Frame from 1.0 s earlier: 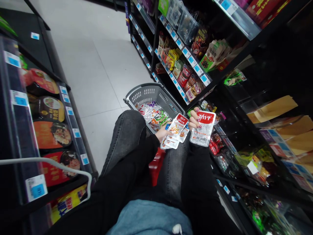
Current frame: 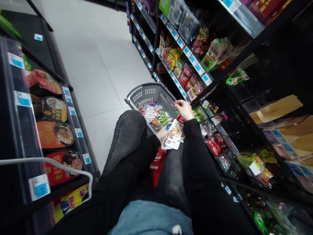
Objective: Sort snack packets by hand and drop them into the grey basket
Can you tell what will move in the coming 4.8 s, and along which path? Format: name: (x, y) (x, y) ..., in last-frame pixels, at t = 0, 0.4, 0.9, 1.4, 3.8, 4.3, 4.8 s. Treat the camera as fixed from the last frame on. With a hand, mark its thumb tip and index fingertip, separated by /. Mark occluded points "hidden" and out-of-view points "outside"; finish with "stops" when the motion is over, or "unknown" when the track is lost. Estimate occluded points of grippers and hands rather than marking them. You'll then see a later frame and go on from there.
red and white snack packet: (179, 126) (178, 126) (209, 124) hidden hidden hidden hidden
blue and white snack packet: hidden hidden (183, 131) (183, 131) (170, 113) hidden hidden
blue and white snack packet: hidden hidden hidden hidden (178, 137) (174, 129) (174, 122)
bunch of white snack packets: (173, 138) (173, 138) (174, 137) (174, 137) (172, 143) (171, 134) (171, 131)
right hand: (174, 104)/(174, 103) (184, 117)/(184, 117) (200, 109)/(200, 113) (193, 113)/(194, 116) (189, 102)/(188, 106) (186, 120)/(191, 119) (179, 124)/(180, 120)

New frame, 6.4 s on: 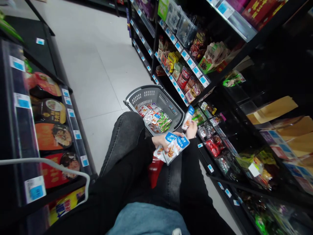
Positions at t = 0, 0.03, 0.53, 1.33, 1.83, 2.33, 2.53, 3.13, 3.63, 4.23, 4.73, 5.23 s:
blue and white snack packet: (177, 149) (176, 149) (173, 130) (195, 130) (173, 126) hidden hidden hidden hidden hidden hidden hidden
blue and white snack packet: (165, 146) (165, 146) (165, 135) (164, 133) (160, 129) (159, 125) (161, 126) (166, 123) (170, 121) (171, 122) stops
bunch of white snack packets: (170, 148) (170, 148) (169, 133) hidden hidden hidden hidden hidden hidden hidden hidden hidden
left hand: (169, 152)/(184, 134) (168, 153)/(184, 135) (171, 136)/(174, 118) (162, 119)/(168, 119) (154, 116)/(158, 117) (161, 120)/(154, 116) (163, 121)/(157, 116) (166, 122)/(164, 120) (173, 130)/(171, 125) (173, 131)/(172, 127) stops
right hand: (190, 119)/(188, 120) (187, 118)/(186, 119) (182, 117)/(178, 121) (200, 121)/(191, 128) (175, 121)/(176, 122) unknown

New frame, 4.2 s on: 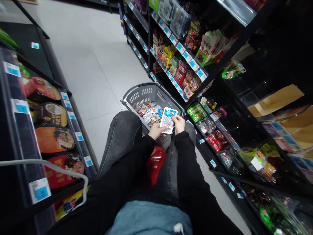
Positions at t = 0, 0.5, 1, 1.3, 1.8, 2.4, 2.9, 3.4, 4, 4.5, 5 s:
left hand: (170, 128)/(169, 125) (171, 128)/(170, 126) (170, 127)/(169, 127) (170, 127)/(169, 127) (170, 127)/(169, 127) (171, 126)/(170, 127) (168, 121)/(170, 126) unknown
right hand: (171, 115)/(172, 118) (171, 115)/(171, 116) (172, 113)/(171, 115) (172, 113)/(172, 115) (175, 111)/(173, 115) (176, 111)/(173, 114) (175, 111)/(172, 115) (170, 112)/(166, 115) (166, 116)/(168, 116) stops

